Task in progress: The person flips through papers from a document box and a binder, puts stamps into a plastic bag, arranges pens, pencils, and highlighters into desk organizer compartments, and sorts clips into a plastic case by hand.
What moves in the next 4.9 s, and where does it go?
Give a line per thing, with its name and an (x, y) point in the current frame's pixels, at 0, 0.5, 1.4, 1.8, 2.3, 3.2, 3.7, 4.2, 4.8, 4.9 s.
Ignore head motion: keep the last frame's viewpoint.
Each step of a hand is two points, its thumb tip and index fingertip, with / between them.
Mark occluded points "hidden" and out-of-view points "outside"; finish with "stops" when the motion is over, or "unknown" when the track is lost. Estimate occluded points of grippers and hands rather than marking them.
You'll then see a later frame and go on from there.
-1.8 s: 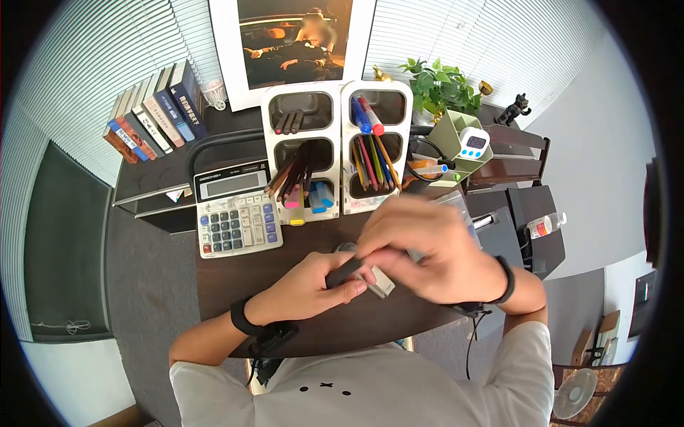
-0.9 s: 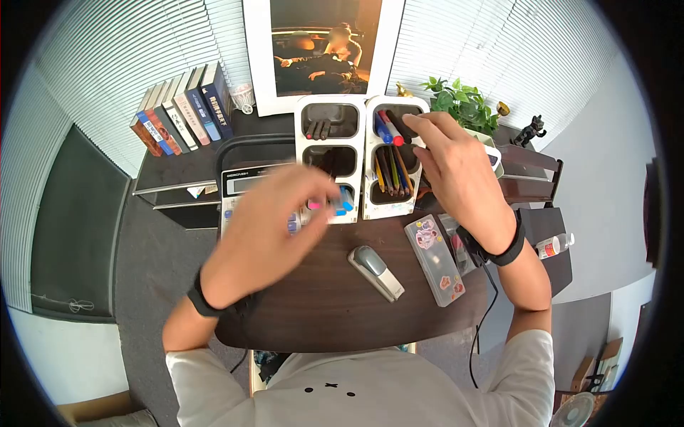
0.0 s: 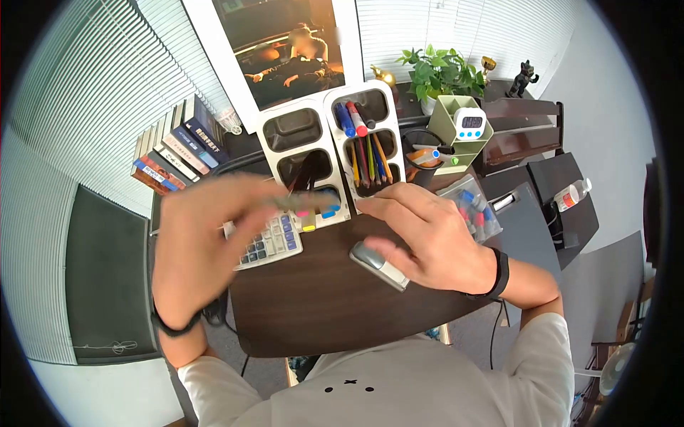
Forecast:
bunch of gel pens: (299, 201) (371, 234) (358, 256) (363, 259) (301, 137) stops
bunch of dark pencils: (305, 174) (305, 174) (305, 174) (305, 174) (305, 174) (297, 173) (323, 297) (323, 307) (333, 290) (331, 288)
left hand: (271, 211)/(283, 189) (293, 214)/(290, 200) (284, 150)/(293, 129) (328, 242)/(338, 227) (281, 153)/(282, 138) (274, 189)/(285, 169) (331, 301)/(332, 270) (357, 316)/(357, 310) (341, 297)/(339, 286) (339, 293)/(333, 282)
right hand: (372, 239)/(373, 220) (363, 262)/(379, 259) (365, 281)/(373, 273) (359, 274)/(355, 254) (365, 279)/(359, 262) (366, 288)/(367, 281) (333, 309)/(324, 285) (315, 314)/(304, 295) (342, 304)/(322, 291) (347, 299)/(329, 283)

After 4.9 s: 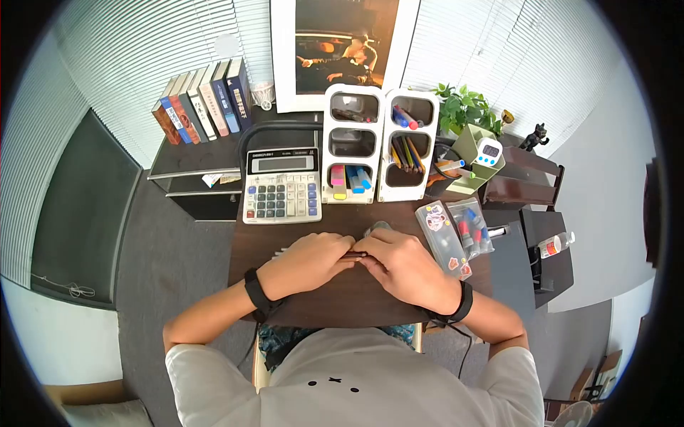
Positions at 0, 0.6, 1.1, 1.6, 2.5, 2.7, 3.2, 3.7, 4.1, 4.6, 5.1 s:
bunch of dark pencils: (351, 255) (334, 251) (346, 254) (363, 253) (362, 261) (360, 258) (374, 252) (363, 245) (366, 238) stops
grey stapler: (382, 231) (388, 235) (390, 235) (383, 228) (269, 227) stops
left hand: (355, 262)/(350, 252) (355, 260)/(352, 251) (335, 268)/(339, 246) (346, 266)/(350, 244) (330, 271)/(334, 262) (328, 266)/(335, 255) (346, 254)/(348, 248) (339, 250)/(345, 242) (347, 251)/(356, 235) stops
right hand: (367, 265)/(357, 245) (405, 250)/(404, 232) (409, 249)/(412, 236) (405, 241)/(407, 226) (290, 232)/(289, 219) (307, 233)/(309, 216) (386, 258)/(377, 240) (385, 253)/(377, 234) (389, 248)/(386, 236) (445, 225)/(442, 212) (371, 181)/(369, 170)

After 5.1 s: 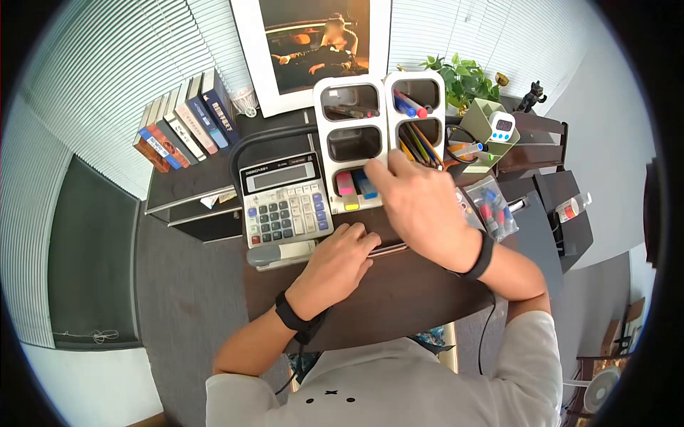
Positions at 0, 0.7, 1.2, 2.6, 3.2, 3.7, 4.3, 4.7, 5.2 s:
bunch of dark pencils: (387, 248) (382, 247) (387, 239) (373, 245) (385, 238) (388, 235) (377, 239) stops
right hand: (385, 189)/(381, 178) (411, 258)/(409, 250) (440, 206)/(440, 193) (384, 221)/(380, 207) (414, 255)/(412, 247) (461, 168)/(459, 154) (392, 181)/(385, 164) (363, 191)/(344, 170) (361, 188)/(342, 172)

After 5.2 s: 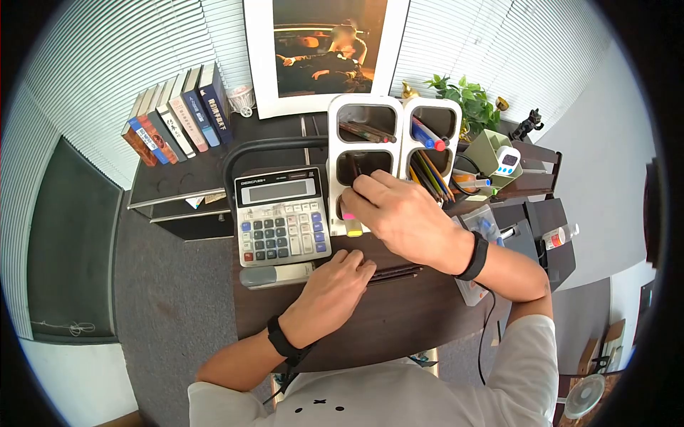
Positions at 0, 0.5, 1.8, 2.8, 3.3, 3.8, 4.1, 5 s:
bunch of dark pencils: (387, 273) (384, 275) (383, 281) (369, 185) (369, 185) (369, 185) (369, 185) (362, 188)
left hand: (359, 288)/(365, 271) (359, 288)/(365, 273) (355, 288)/(359, 278) (356, 289)/(358, 281) (356, 288)/(360, 282) (376, 274)/(369, 258) (378, 274)/(366, 249) (380, 282)/(375, 270)
right hand: (371, 215)/(353, 197) (390, 222)/(380, 200) (425, 195)/(420, 187) (465, 243)/(459, 227) (410, 201)/(398, 178) (447, 264)/(447, 252) (436, 197)/(437, 191) (388, 198)/(376, 184)

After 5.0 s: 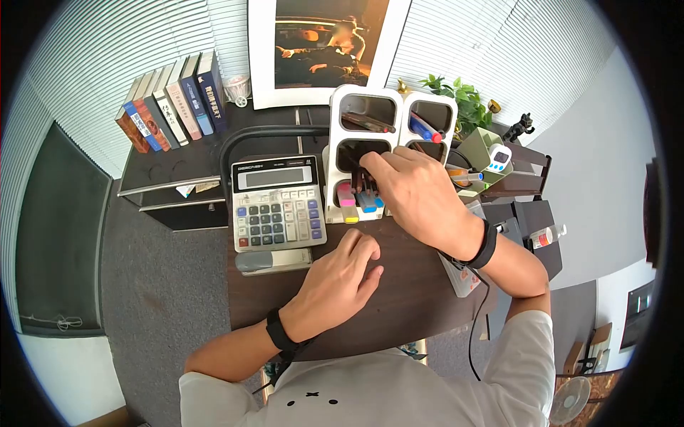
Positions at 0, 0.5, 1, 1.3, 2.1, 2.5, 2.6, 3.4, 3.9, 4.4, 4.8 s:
pink highlighter: (345, 195) (345, 195) (345, 195) (345, 195) (345, 196) (362, 204) (368, 217) (373, 283) (377, 267) (395, 257) (358, 205)
blue highlighter: (366, 201) (366, 201) (366, 201) (366, 201) (371, 201) (374, 201) (379, 211) (383, 261) (380, 245) (392, 242) (370, 247)
blue highlighter: (377, 199) (377, 199) (377, 199) (377, 199) (384, 196) (388, 194) (396, 204) (398, 269) (396, 253) (396, 253) (384, 261)
yellow highlighter: (351, 213) (351, 213) (351, 213) (351, 213) (364, 228) (371, 236) (372, 240) (375, 268) (376, 281) stops
left hand: (377, 268)/(373, 255) (376, 269)/(373, 258) (375, 268)/(373, 255) (373, 265)/(372, 253) (374, 268)/(369, 265) (364, 258)/(358, 250) (362, 257)/(356, 240) (368, 293)/(374, 255) (365, 283)/(366, 253) (368, 257)/(371, 242) (356, 262)/(360, 243)
right hand: (388, 185)/(377, 170) (464, 173)/(448, 151) (445, 193)/(432, 162) (437, 205)/(441, 179) (366, 218)/(344, 191) (384, 235)/(368, 210) (395, 254)/(381, 234) (412, 298)/(405, 278) (409, 272)/(410, 257) (423, 273)/(423, 252) (382, 235)/(378, 212)

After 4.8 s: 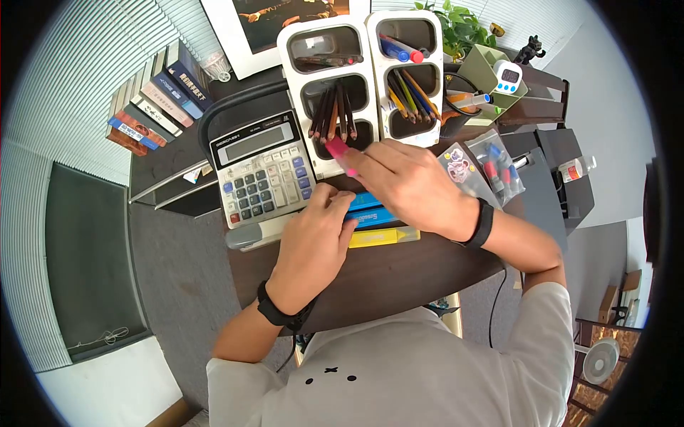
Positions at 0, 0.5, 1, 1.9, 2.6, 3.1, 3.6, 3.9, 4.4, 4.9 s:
blue highlighter: (366, 200) (375, 204) (368, 147) (347, 151) stops
blue highlighter: (373, 218) (373, 221) (373, 212) (366, 142) (360, 142) stops
yellow highlighter: (381, 237) (381, 237) (381, 237) (382, 239) (389, 209) (350, 145) (341, 141) stops
translucent plastic case with stickers: (467, 180) (467, 180) (467, 180) (467, 180) (467, 180) (467, 180) (469, 185) (442, 211) (401, 278) (382, 302)
left hand: (351, 220)/(351, 197) (351, 225)/(350, 199) (351, 229)/(349, 218) (369, 238)/(359, 206) (362, 224)/(360, 200) (366, 223)/(354, 196) (370, 233)/(360, 218) (390, 252)/(385, 219) (376, 290)/(394, 244) (369, 297)/(371, 266)
right hand: (373, 185)/(360, 159) (409, 203)/(406, 193) (400, 178)/(390, 160) (399, 179)/(383, 149) (410, 225)/(398, 192) (362, 176)/(363, 148) (477, 220)/(492, 194) (447, 262)/(462, 241) (415, 288)/(412, 260) (406, 303)/(408, 282)

